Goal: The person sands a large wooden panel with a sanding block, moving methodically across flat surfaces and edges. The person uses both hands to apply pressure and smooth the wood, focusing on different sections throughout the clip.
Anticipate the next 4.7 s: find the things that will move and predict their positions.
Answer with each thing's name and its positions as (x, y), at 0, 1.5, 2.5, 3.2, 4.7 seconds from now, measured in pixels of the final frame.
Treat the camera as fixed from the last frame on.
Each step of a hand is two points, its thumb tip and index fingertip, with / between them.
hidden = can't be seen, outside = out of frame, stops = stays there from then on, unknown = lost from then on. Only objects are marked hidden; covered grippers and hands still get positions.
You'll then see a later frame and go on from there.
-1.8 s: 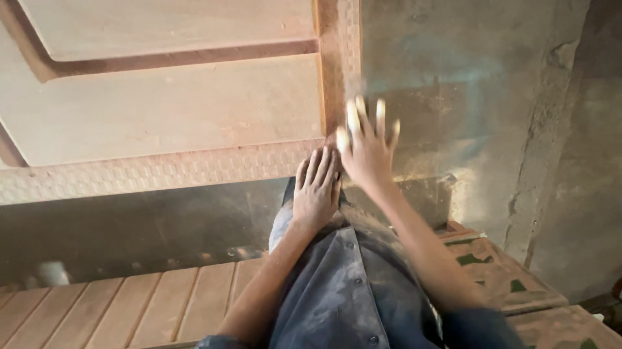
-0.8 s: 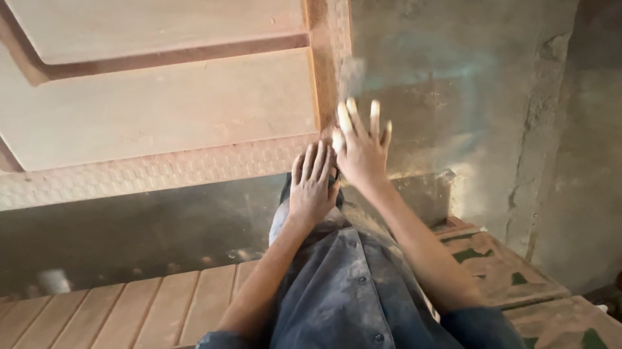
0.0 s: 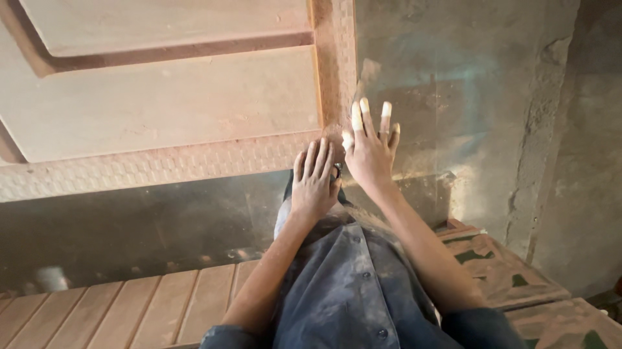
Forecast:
small gray piece of sandpaper: (366, 80) (340, 111) hidden hidden outside
left hand: (337, 182)/(329, 147) (347, 165)/(331, 137) (368, 18)/outside outside (303, 40)/(276, 54)
right hand: (347, 132)/(355, 103) (343, 177)/(338, 143) (438, 139)/(450, 118) outside (372, 9)/(326, 1)

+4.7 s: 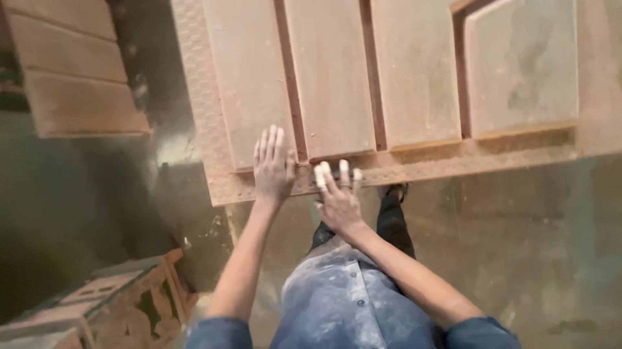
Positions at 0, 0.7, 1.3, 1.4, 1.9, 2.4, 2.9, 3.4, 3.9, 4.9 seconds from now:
small gray piece of sandpaper: (333, 174) (357, 169) (321, 172) (345, 169) (350, 170) (266, 177) (268, 178) (313, 172) (271, 179) (290, 184)
left hand: (288, 151)/(278, 130) (289, 143)/(281, 120) (282, 162)/(283, 139) (266, 170)/(267, 148) (259, 200)/(258, 175) (242, 213)/(237, 189) (238, 214)/(234, 189) (243, 221)/(239, 196) (239, 219)/(233, 194) (279, 199)/(269, 167)
right hand: (320, 202)/(320, 168) (353, 186)/(345, 165) (314, 198)/(308, 171) (345, 189)/(337, 161) (345, 197)/(335, 164) (250, 200)/(245, 179) (251, 191)/(245, 176) (297, 198)/(290, 166) (249, 201)/(242, 179) (299, 196)/(289, 176)

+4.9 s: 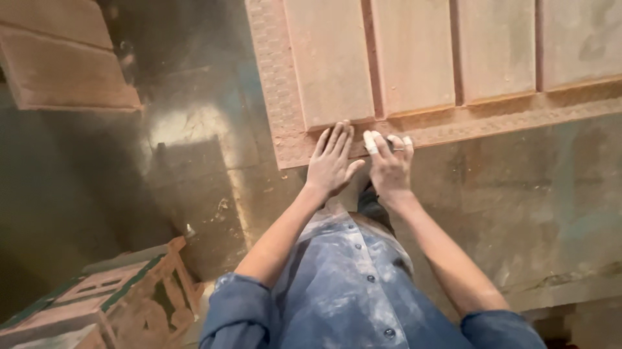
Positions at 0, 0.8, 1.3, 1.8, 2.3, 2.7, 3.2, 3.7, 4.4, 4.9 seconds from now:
small gray piece of sandpaper: (367, 143) (350, 116) (306, 109) (397, 118) (342, 137) (328, 136) (326, 136) (386, 130) (465, 118) (507, 112)
left hand: (357, 159)/(344, 126) (300, 187)/(282, 164) (265, 193)/(249, 174) (301, 180)/(288, 157) (327, 165)/(319, 139) (314, 170)/(304, 146) (317, 170)/(304, 147) (357, 160)/(344, 137) (429, 157)/(408, 138) (465, 145)/(450, 121)
right hand: (377, 156)/(369, 134) (344, 132)/(348, 126) (310, 133)/(312, 127) (397, 131)/(393, 123) (329, 156)/(323, 145) (316, 155)/(309, 139) (318, 155)/(312, 140) (386, 143)/(377, 130) (463, 130)/(453, 120) (503, 120)/(501, 108)

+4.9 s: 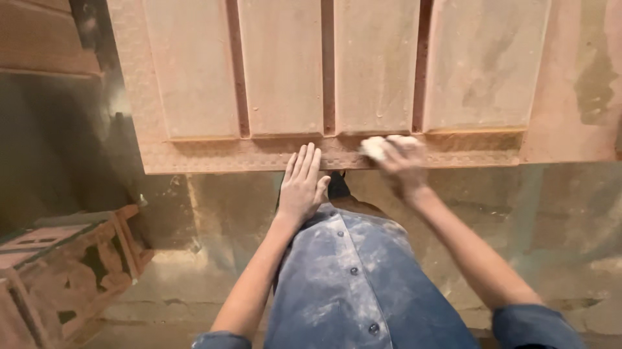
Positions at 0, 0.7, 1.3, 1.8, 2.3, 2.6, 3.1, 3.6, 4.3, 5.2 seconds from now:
small gray piece of sandpaper: (375, 148) (373, 150) (388, 151) (466, 146) (519, 143) (523, 140) (497, 142) (458, 143) (511, 146) (531, 140)
left hand: (325, 175)/(315, 148) (336, 178)/(326, 148) (347, 176)/(338, 144) (383, 181)/(385, 148) (407, 177)/(413, 146) (407, 179)/(414, 146) (408, 183)/(416, 148) (405, 179)/(415, 140) (381, 180)/(386, 146) (379, 180)/(387, 149)
right hand: (371, 156)/(369, 143) (369, 160)/(362, 148) (378, 163)/(372, 146) (454, 161)/(459, 149) (491, 159)/(504, 146) (493, 155)/(509, 141) (479, 156)/(502, 141) (445, 159)/(469, 143) (478, 150)/(514, 135) (485, 148)/(522, 147)

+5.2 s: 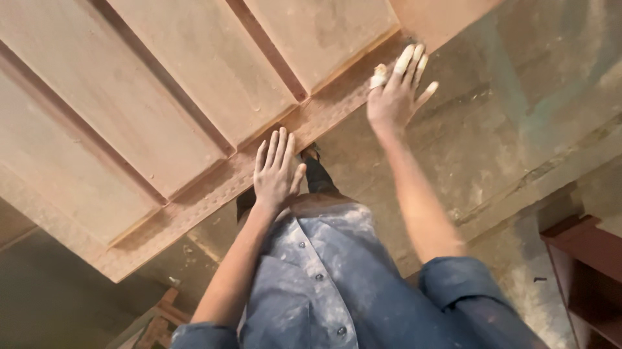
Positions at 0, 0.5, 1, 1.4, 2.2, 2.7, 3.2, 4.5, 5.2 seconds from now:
small gray piece of sandpaper: (406, 45) (401, 71) (405, 62) (403, 68) (402, 73) (323, 112) (276, 152) (298, 131) (222, 189)
left hand: (301, 169)/(288, 139) (303, 169)/(288, 138) (302, 168)/(289, 137) (301, 167)/(289, 137) (302, 172)/(290, 141) (303, 171)/(289, 139) (267, 193)/(247, 169) (215, 221)/(206, 193) (204, 234)/(190, 213)
right hand: (373, 79)/(404, 56) (366, 80)/(399, 61) (367, 75)/(403, 60) (362, 79)/(399, 64) (352, 88)/(392, 73) (306, 135)/(323, 101) (274, 181)/(273, 153) (291, 172)/(293, 134) (243, 213)/(260, 170)

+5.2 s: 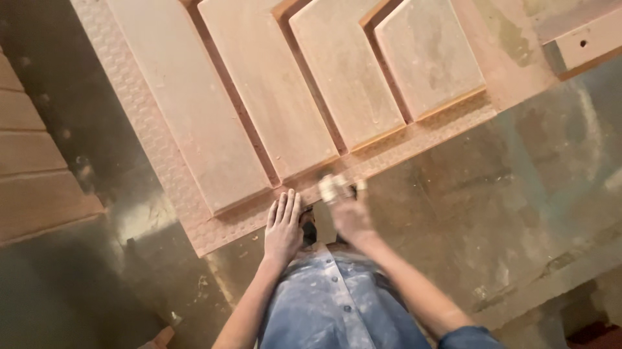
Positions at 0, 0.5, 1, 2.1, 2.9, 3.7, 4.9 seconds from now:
small gray piece of sandpaper: (329, 179) (388, 159) (387, 163) (407, 151) (343, 182) (375, 163) (372, 163)
left hand: (301, 220)/(298, 195) (301, 222)/(299, 196) (299, 223)/(299, 195) (304, 226)/(299, 200) (271, 248)/(250, 226) stops
right hand: (348, 201)/(364, 170) (377, 194)/(375, 164) (384, 195)/(377, 167) (393, 181)/(397, 158) (336, 216)/(333, 194) (366, 198)/(361, 174) (369, 197)/(366, 174)

